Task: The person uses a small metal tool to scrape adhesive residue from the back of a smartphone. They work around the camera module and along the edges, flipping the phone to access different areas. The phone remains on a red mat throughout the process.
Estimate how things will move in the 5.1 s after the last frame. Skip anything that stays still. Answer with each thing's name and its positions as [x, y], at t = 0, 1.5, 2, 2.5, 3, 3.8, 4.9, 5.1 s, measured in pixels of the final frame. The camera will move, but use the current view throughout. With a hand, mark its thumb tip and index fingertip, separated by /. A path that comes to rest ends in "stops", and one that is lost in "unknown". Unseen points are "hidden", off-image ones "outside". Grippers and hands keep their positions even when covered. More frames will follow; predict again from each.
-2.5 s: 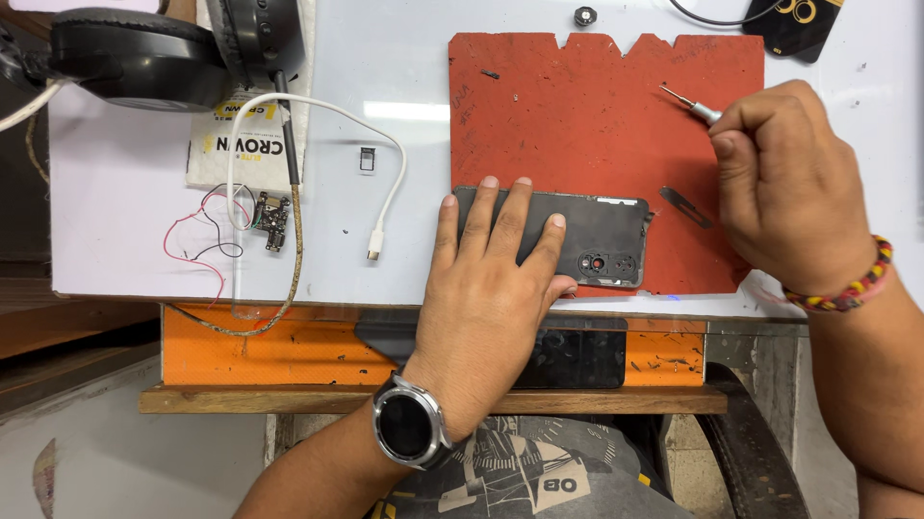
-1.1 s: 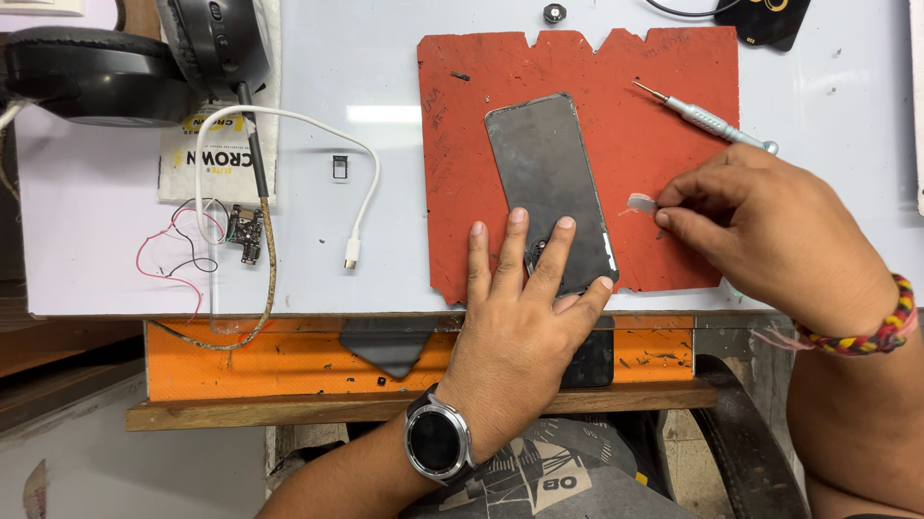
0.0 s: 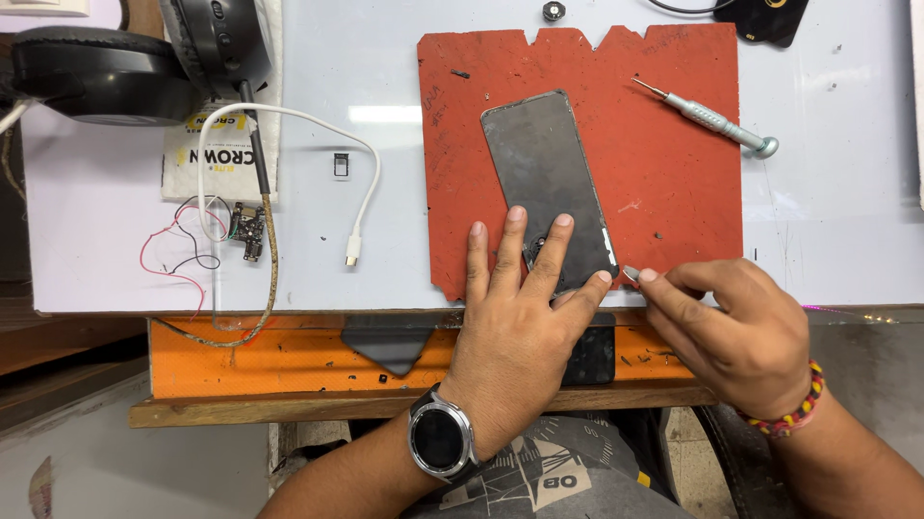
small metal scalpel blade: [635, 277] [622, 274] [617, 269] [618, 266] [658, 207] hidden hidden hidden
right hand: [647, 303]/[641, 271] [632, 308]/[623, 273] [633, 304]/[623, 272] [631, 300]/[620, 268] [660, 252]/[656, 217] [644, 255]/[642, 231] [618, 254]/[626, 225] [618, 246]/[630, 222]

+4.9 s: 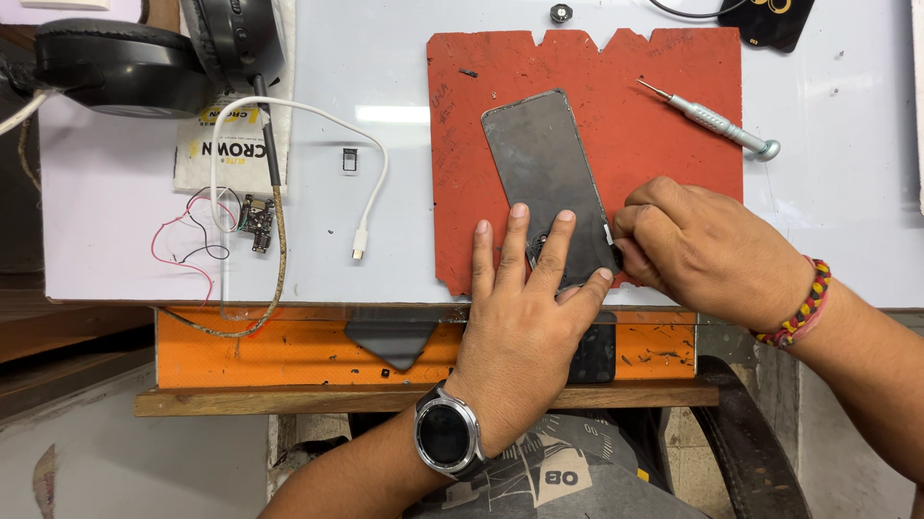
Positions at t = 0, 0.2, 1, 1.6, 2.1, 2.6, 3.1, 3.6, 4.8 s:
dark gray smartphone: [550, 195] [551, 192] [552, 194] [550, 197] [557, 207] [556, 207] [565, 247] stops
small metal scalpel blade: hidden hidden hidden [681, 226] [681, 226] [664, 242] [648, 152] [600, 163] [644, 104]
left hand: [570, 308]/[605, 274] [570, 307]/[604, 274] [577, 310]/[605, 274] [576, 314]/[602, 280] [554, 351]/[581, 309] [596, 313]/[588, 264] [607, 359]/[591, 296] [615, 342]/[570, 235] [609, 327]/[573, 240]
right hand: [620, 254]/[628, 226] [620, 246]/[633, 223] [697, 195]/[682, 190] [724, 202]/[702, 197] [676, 260]/[698, 223] [682, 255]/[697, 244] [661, 171]/[655, 140] [625, 194]/[612, 166] [604, 152]/[615, 144]

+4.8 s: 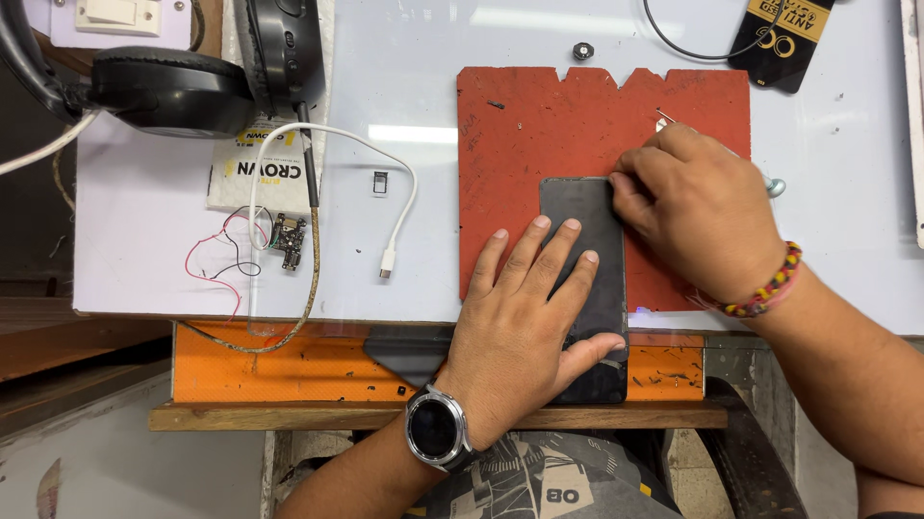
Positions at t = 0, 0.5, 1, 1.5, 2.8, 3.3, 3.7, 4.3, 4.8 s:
right hand: [616, 180]/[627, 173] [684, 235]/[695, 229] [627, 202]/[625, 183] [632, 210]/[646, 193] [647, 229]/[654, 212] [786, 324]/[788, 334] [792, 334]/[788, 320] [636, 272]/[622, 245] [636, 292]/[632, 268]

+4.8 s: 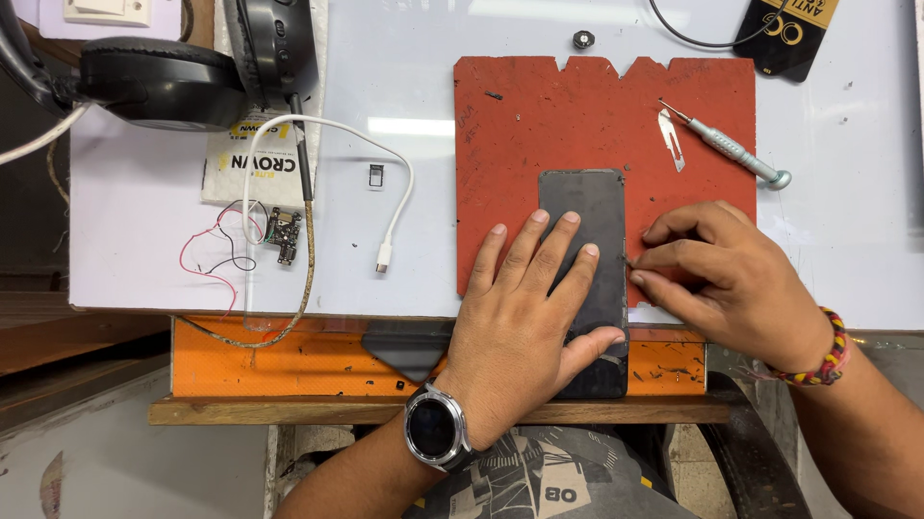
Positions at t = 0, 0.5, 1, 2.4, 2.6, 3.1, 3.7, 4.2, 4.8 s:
right hand: [637, 286]/[633, 262] [648, 261]/[642, 229] [624, 252]/[635, 231] [670, 273]/[673, 264] [638, 273]/[633, 239] [673, 286]/[677, 272] [629, 287]/[626, 260] [641, 283]/[649, 240] [625, 283]/[616, 241]

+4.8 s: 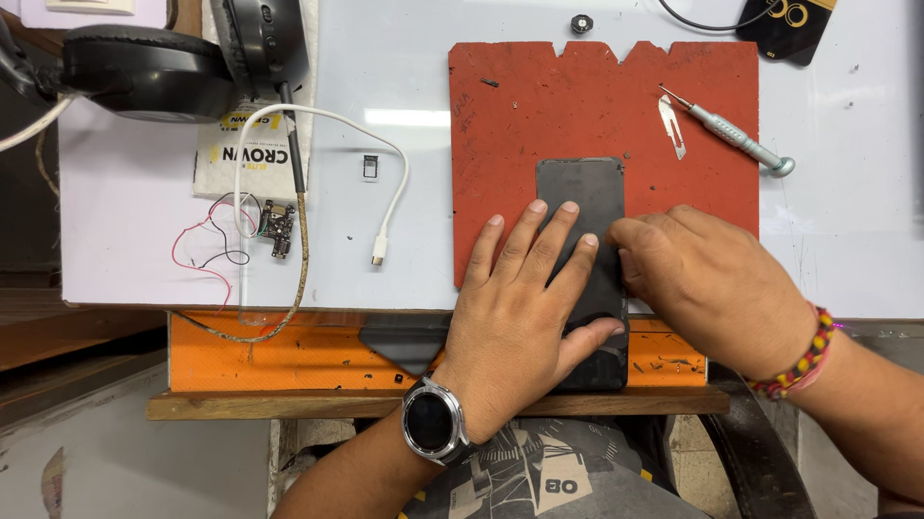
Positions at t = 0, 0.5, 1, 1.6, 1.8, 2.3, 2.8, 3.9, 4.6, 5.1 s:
left hand: [620, 334]/[588, 247] [619, 336]/[587, 247] [619, 334]/[586, 247] [619, 332]/[588, 241] [616, 327]/[586, 240] [605, 355]/[591, 244] [599, 351]/[588, 243] [594, 359]/[591, 249] stops
right hand: [626, 274]/[616, 232] [706, 330]/[722, 286] [633, 275]/[629, 231] [592, 223]/[583, 128] [631, 190]/[646, 106] [611, 216]/[598, 155] [613, 218]/[598, 159] [592, 164]/[612, 151] [610, 195]/[615, 176] [716, 248]/[716, 254]

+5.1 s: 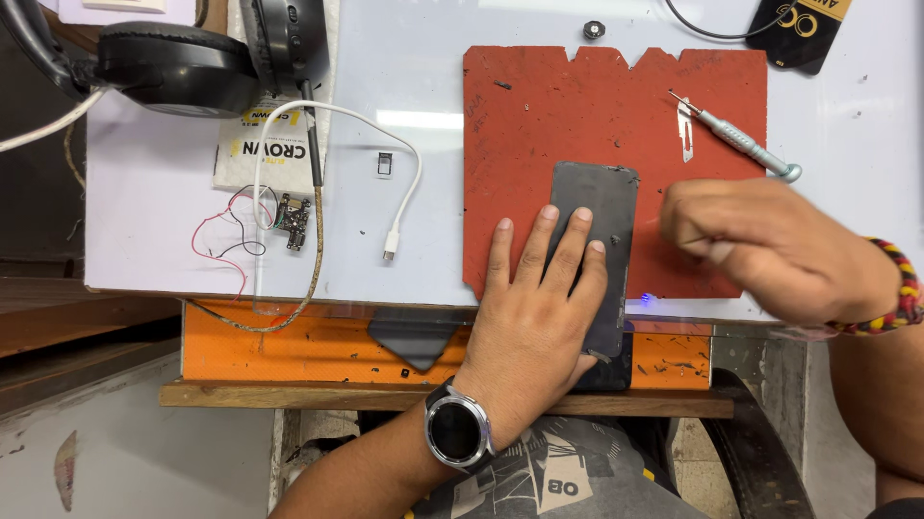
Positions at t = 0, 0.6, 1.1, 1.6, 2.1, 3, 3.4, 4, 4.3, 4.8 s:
right hand: [722, 254]/[722, 259] [618, 188]/[616, 165] [621, 169]/[641, 157] [635, 187]/[618, 163] [637, 190]/[619, 173] [642, 183]/[632, 176] [635, 185]/[624, 174] [641, 183]/[636, 173] [631, 178]/[627, 163] [696, 131]/[705, 134]

